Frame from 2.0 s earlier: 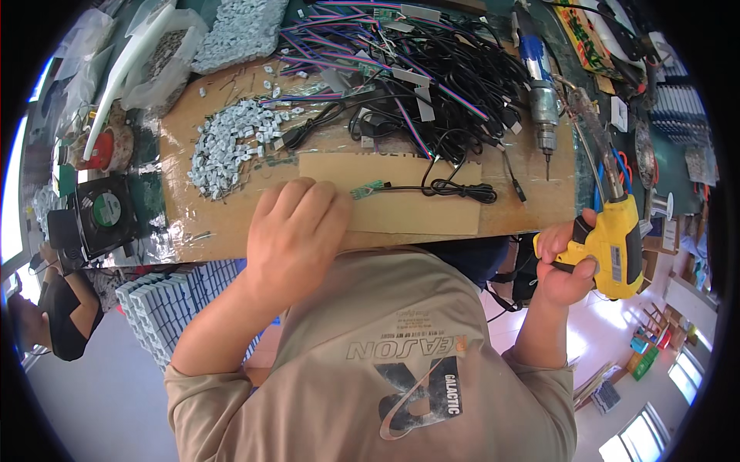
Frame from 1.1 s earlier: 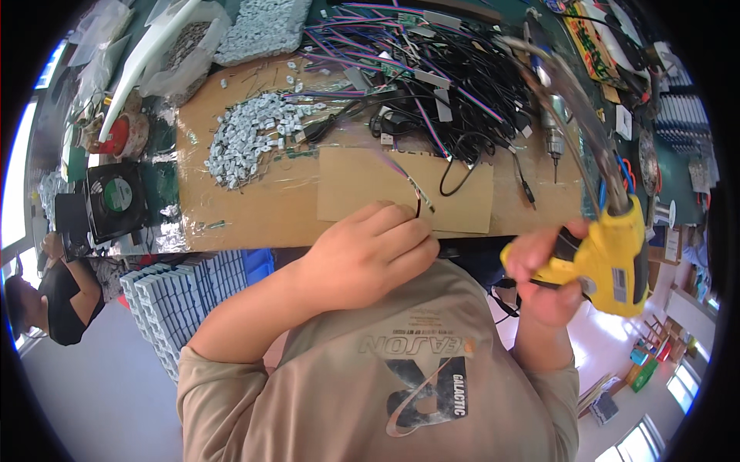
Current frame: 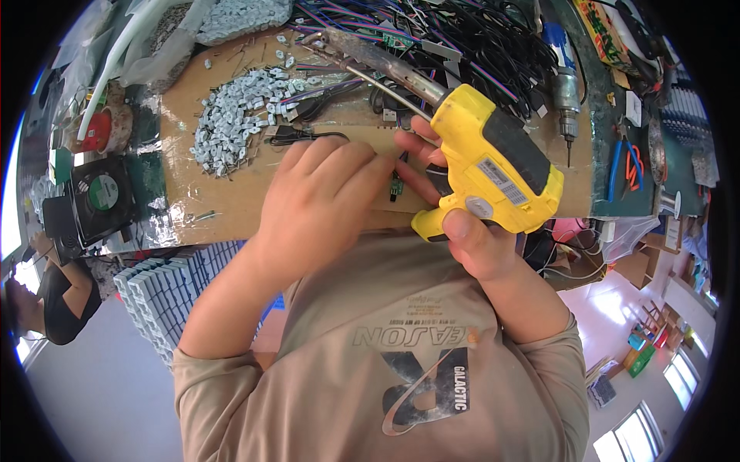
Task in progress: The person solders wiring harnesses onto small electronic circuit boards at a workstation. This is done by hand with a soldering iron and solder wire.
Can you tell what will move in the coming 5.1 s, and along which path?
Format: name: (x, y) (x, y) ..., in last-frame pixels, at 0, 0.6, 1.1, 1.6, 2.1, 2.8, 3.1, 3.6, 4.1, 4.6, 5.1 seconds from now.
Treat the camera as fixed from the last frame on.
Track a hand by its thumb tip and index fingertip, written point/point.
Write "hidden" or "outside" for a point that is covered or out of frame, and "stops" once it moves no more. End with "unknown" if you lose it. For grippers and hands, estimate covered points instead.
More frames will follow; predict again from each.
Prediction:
yellow soldering gun: (483, 156) (535, 176) (556, 217) (616, 228) (641, 239) (621, 217) (617, 202) (619, 199) (636, 239) (469, 171) (469, 163)
circuit board with ribbon wire and USB cable: (397, 185) (396, 179) (398, 177) (391, 182) (159, 56) hidden hidden hidden hidden hidden hidden
circuit board with ribbon wire and USB cable: hidden hidden hidden hidden outside outside outside hidden (394, 156) (361, 178) (360, 172)
left hand: (367, 202)/(383, 178) (377, 209)/(384, 198) (371, 200)/(381, 194) (346, 175)/(366, 156) (237, 53)/(216, 12) outside outside unknown
right hand: (451, 223)/(434, 143) (507, 241)/(482, 143) (526, 294)/(507, 198) (584, 265)/(581, 180) (622, 257)/(622, 204) (604, 243)/(598, 192) (606, 229)/(591, 180) (608, 223)/(592, 175) (611, 273)/(607, 206) (448, 244)/(421, 154) (444, 231)/(420, 142)

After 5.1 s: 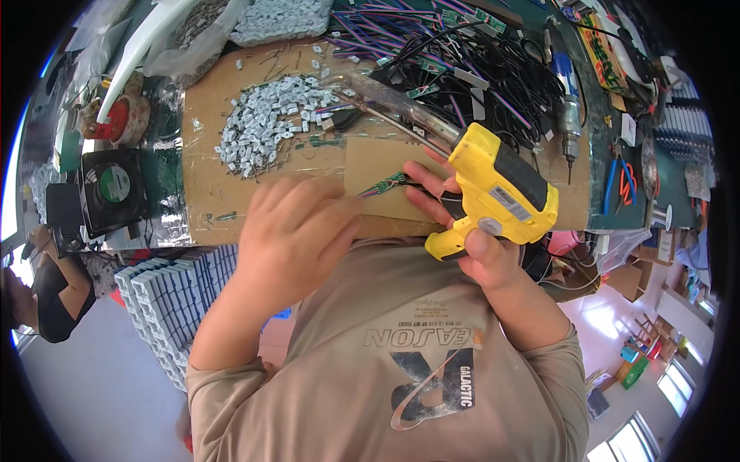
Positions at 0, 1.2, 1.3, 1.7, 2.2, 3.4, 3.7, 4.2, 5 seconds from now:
yellow soldering gun: (491, 179) (621, 249) (627, 263) (567, 271) (525, 285) (509, 287) (509, 283) (510, 280) (524, 291)
circuit board with ribbon wire and USB cable: (391, 182) (399, 169) (415, 169) (431, 182) (429, 195) stops
left hand: (343, 228)/(352, 200) (391, 195)/(397, 179) (401, 157)/(405, 127) (405, 200)/(416, 188) (389, 216)/(413, 199) (400, 202)/(412, 192) stops
right hand: (470, 238)/(447, 159) (594, 297)/(584, 231) (601, 304)/(596, 238) (548, 319)/(530, 247) (505, 320)/(494, 286) (491, 319)/(490, 306) (494, 314)/(484, 293) (490, 311)/(483, 298) (502, 321)/(492, 305)

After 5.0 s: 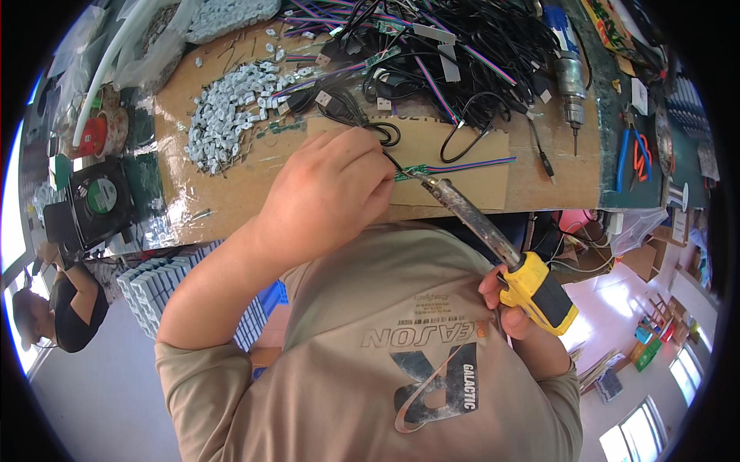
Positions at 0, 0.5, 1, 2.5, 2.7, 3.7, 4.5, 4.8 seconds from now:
yellow soldering gun: (526, 280) (658, 248) (674, 220) (639, 183) (637, 183) (634, 188) (636, 206) (474, 171)
circuit board with ribbon wire and USB cable: (412, 172) (400, 177) (415, 173) (448, 118) outside hidden hidden hidden
circuit board with ribbon wire and USB cable: hidden outside outside outside outside outside (357, 169) (339, 167)
left hand: (378, 187)/(386, 173) (364, 185)/(369, 180) (381, 180)/(384, 171) (443, 122)/(532, 78) unknown
right hand: (500, 313)/(491, 294) (639, 256)/(642, 223) (668, 231)/(659, 198) (635, 204)/(614, 160) (632, 207)/(613, 163) (627, 218)/(604, 165) (619, 251)/(593, 172) (463, 267)/(401, 150)

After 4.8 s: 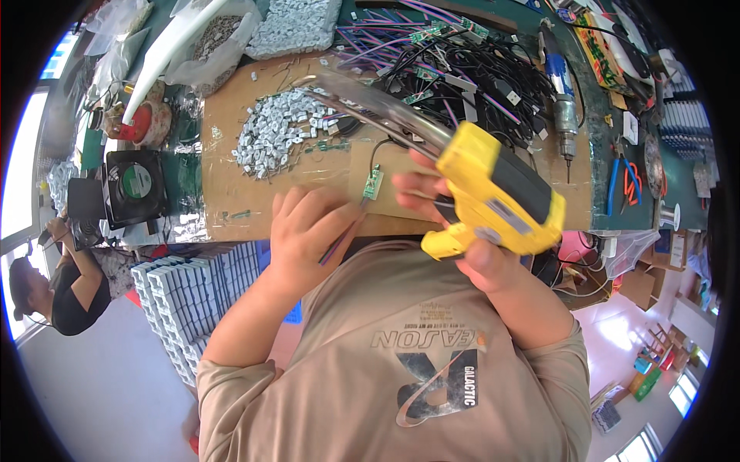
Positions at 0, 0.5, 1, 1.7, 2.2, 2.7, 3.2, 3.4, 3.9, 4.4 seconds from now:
yellow soldering gun: (486, 185) (437, 158) (443, 165) (491, 263) (489, 259) (488, 259) (532, 271) (597, 259) (663, 241) (621, 261)
circuit board with ribbon wire and USB cable: (373, 184) (357, 187) (358, 183) (361, 182) (362, 182) (360, 183) (374, 180) (366, 181) (354, 190) (363, 184)
left hand: (351, 219)/(354, 210) (351, 236)/(360, 213) (346, 230)/(361, 200) (346, 230)/(355, 200) (347, 235)/(354, 200) (346, 235)/(353, 200) (348, 234)/(357, 203) (339, 228)/(348, 200) (322, 225)/(336, 204) (342, 237)/(351, 199)
right hand: (479, 252)/(431, 170) (435, 215)/(393, 156) (433, 227)/(400, 173) (476, 305)/(473, 281) (474, 299)/(471, 279) (473, 299)/(471, 274) (512, 309)/(497, 269) (572, 296)/(568, 240) (653, 235)/(647, 231) (604, 294)/(596, 232)

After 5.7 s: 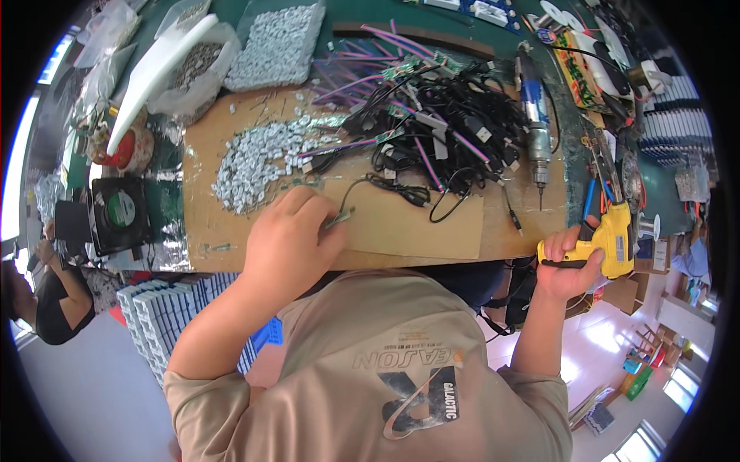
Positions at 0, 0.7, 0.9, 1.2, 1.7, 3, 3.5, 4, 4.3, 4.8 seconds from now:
yellow soldering gun: (610, 237) (602, 234) (602, 236) (604, 238) (608, 235) (501, 250) (588, 273) (570, 277) (530, 268) (545, 266)
circuit board with ribbon wire and USB cable: (396, 5) (396, 5) (396, 5) (397, 1) (330, 43) (352, 237) (329, 242) (340, 228) (332, 239) (327, 221)
left hand: (335, 229)/(330, 217) (396, 45)/(403, 29) outside outside (300, 32)/(320, 26) (339, 252)/(350, 225) (332, 251)/(332, 225) (322, 231)/(317, 213) (301, 235)/(308, 228) (272, 234)/(297, 215)
right hand: (606, 258)/(589, 216) (596, 256)/(579, 219) (595, 257)/(579, 220) (595, 259)/(578, 219) (599, 253)/(584, 214) (482, 309)/(456, 236) (562, 310)/(544, 241) (546, 315)/(529, 249) (510, 325)/(484, 257) (528, 318)/(503, 252)

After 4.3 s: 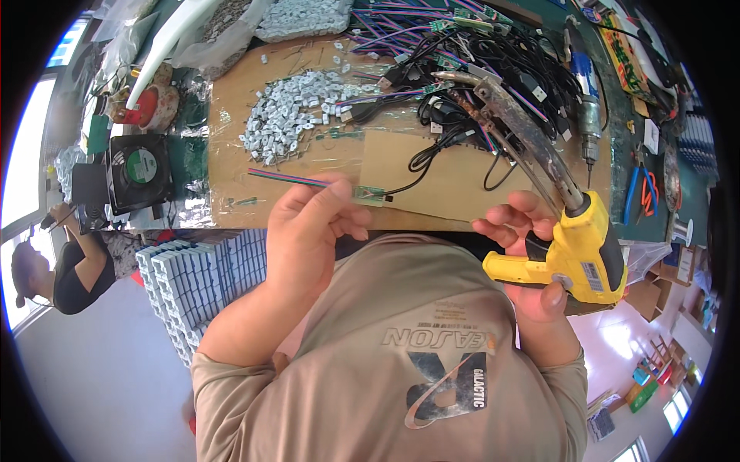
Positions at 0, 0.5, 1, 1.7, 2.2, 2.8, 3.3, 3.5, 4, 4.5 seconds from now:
yellow soldering gun: (583, 243) (595, 244) (617, 258) (483, 165) (491, 156) (488, 159) (477, 167) (489, 166) (519, 290) (514, 281)
circuit board with ribbon wire and USB cable: (369, 194) (364, 171) (415, 166) (404, 184) (410, 183) (411, 185) (411, 185) (415, 184) (425, 181) (426, 178)
left hand: (334, 187)/(343, 181) (303, 181)/(332, 164) (376, 174)/(380, 157) (362, 209)/(349, 175) (382, 204)/(383, 189) (381, 208)/(383, 194) (387, 202)/(389, 189) (394, 198)/(389, 193) stops
right hand: (556, 305)/(535, 225) (573, 300)/(553, 224) (588, 307)/(576, 234) (473, 227)/(433, 164) (481, 219)/(440, 151) (474, 222)/(438, 160) (465, 226)/(434, 176) (471, 231)/(442, 177) (499, 323)/(493, 297) (491, 314)/(493, 301)

